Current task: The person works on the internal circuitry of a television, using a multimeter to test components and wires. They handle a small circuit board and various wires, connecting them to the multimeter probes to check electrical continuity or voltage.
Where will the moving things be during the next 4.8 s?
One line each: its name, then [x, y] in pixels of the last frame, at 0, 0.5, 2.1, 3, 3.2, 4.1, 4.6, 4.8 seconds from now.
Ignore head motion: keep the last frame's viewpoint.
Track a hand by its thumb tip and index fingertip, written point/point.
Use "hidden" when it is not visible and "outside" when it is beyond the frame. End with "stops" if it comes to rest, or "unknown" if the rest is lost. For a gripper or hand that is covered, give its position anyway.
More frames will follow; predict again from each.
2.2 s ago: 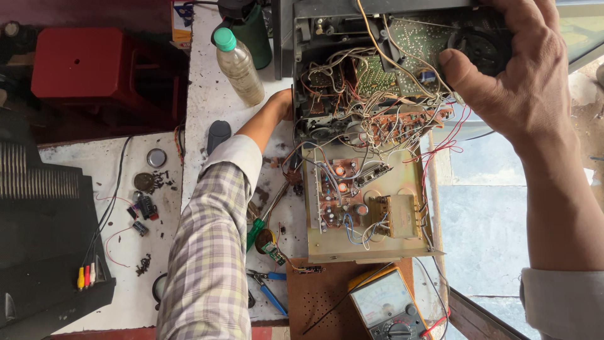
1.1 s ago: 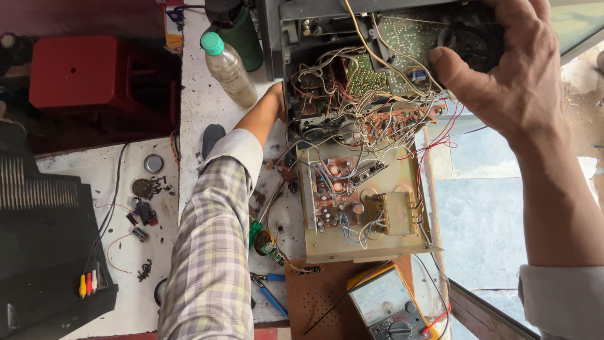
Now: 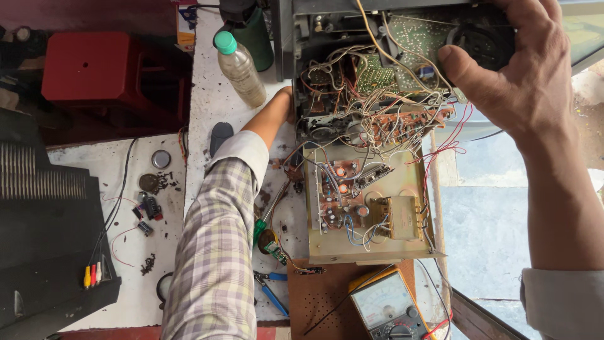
black chassis panel with circuit boards and dial wheel: [379, 72] [387, 79] [371, 69] [381, 80] [386, 79] [404, 88] stops
left hand: [316, 89]/[318, 102] [310, 82]/[319, 96] [273, 77]/[306, 83] [298, 87]/[320, 106] [299, 83]/[323, 115] [310, 116]/[312, 128] [322, 117]/[313, 126] [319, 115]/[307, 121]
right hand: [447, 66]/[482, 19] [471, 85]/[510, 22] [417, 39]/[443, 21] [449, 78]/[481, 55] [470, 83]/[494, 61] [501, 110]/[524, 85] [491, 114]/[518, 83] [491, 111]/[517, 81]

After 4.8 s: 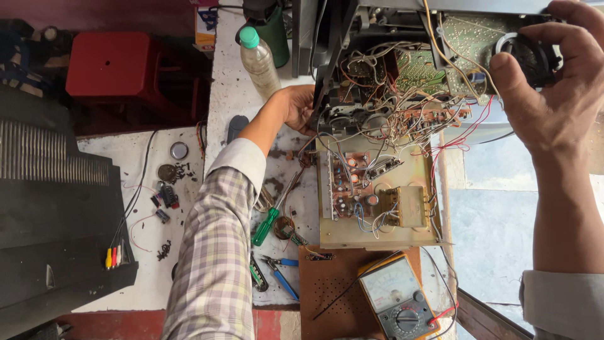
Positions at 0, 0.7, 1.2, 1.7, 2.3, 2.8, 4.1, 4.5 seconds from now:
black chassis panel with circuit boards and dial wheel: [413, 69] [399, 54] [404, 59] [398, 79] [402, 72] [395, 47] [387, 79] [389, 71]
left hand: [333, 100]/[322, 106] [320, 89]/[328, 73] [312, 68]/[332, 79] [332, 89]/[333, 99] [339, 84]/[352, 84] [331, 93]/[327, 97] [344, 63]/[359, 77] [339, 87]/[346, 93]
right hand: [503, 81]/[529, 53] [490, 60]/[513, 38] [500, 59]/[520, 39] [491, 62]/[515, 37] [490, 62]/[518, 40] [469, 26]/[495, 5] [476, 77]/[509, 47] [483, 64]/[508, 38]

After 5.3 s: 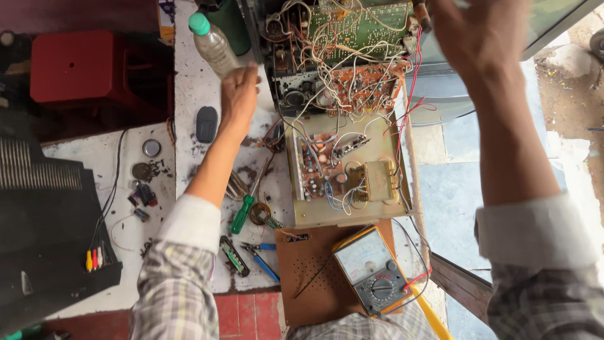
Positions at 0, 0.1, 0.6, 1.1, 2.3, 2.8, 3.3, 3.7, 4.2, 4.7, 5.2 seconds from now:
small circuit board with black faceplate: [350, 145] [350, 145] [361, 142] [366, 134] [370, 138] [363, 151] [333, 149] [319, 147] [301, 156] stops
thin white wire: [368, 123] [368, 123] [368, 123] [368, 123] [382, 120] [392, 122] [351, 111] [350, 110] [335, 110] [327, 109] [331, 104]
left hand: [254, 63]/[256, 70] [252, 77]/[248, 81] [357, 154]/[350, 135] [356, 129]/[349, 129] [358, 129]/[363, 128] [361, 141]/[358, 147] [339, 164]/[331, 142] [320, 157]/[310, 143] [309, 161]/[294, 151] [308, 161]/[295, 153] [311, 162]/[300, 153]
right hand: outside [503, 3]/[506, 15] [482, 131]/[474, 140] [507, 131]/[499, 145] [408, 122]/[396, 123] [460, 123]/[445, 138] [362, 104]/[367, 91] [354, 110]/[349, 107] [334, 110]/[336, 107] [325, 110]/[328, 106] [330, 108]/[332, 108]

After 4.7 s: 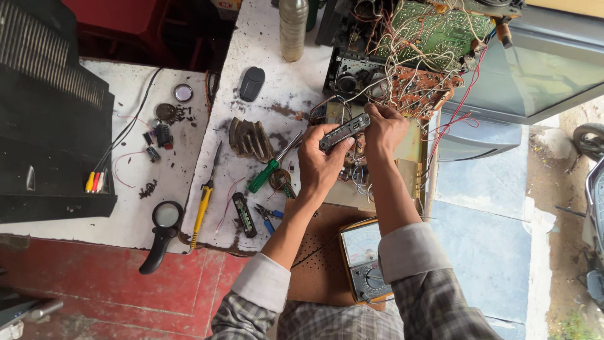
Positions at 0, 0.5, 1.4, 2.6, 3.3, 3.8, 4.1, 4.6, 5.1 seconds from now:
small circuit board with black faceplate: [344, 132] [347, 132] [353, 140] [364, 148] stops
thin white wire: [369, 107] [373, 105] [378, 107] [385, 119] stops
left hand: [350, 139]/[340, 129] [354, 139]/[345, 130] [359, 146]/[350, 137] [368, 159]/[361, 150] [364, 161]/[355, 153] stops
right hand: [369, 105]/[372, 104] [373, 106]/[373, 108] [384, 111]/[381, 111] [393, 123]/[388, 123] [390, 122]/[386, 124] stops

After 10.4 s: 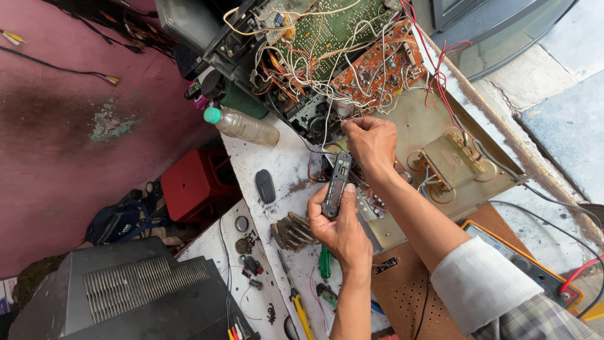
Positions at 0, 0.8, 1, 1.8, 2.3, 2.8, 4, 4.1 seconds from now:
small circuit board with black faceplate: [337, 184] [337, 185] [337, 184] [337, 184] [337, 185] [338, 184] [363, 140] [369, 136]
thin white wire: [343, 123] [342, 123] [342, 123] [345, 123] [346, 124] [347, 123] [396, 112] [396, 112]
left hand: [348, 189]/[334, 188] [348, 190]/[334, 189] [349, 189]/[334, 188] [349, 190]/[334, 188] [349, 190]/[335, 189] [350, 190]/[334, 188] [374, 147]/[358, 141] [380, 144]/[362, 135]
right hand: [346, 123]/[347, 125] [345, 123]/[346, 126] [345, 123]/[346, 126] [348, 124]/[348, 127] [349, 124]/[348, 127] [350, 122]/[350, 125] [435, 90]/[430, 99] [419, 95]/[417, 108]

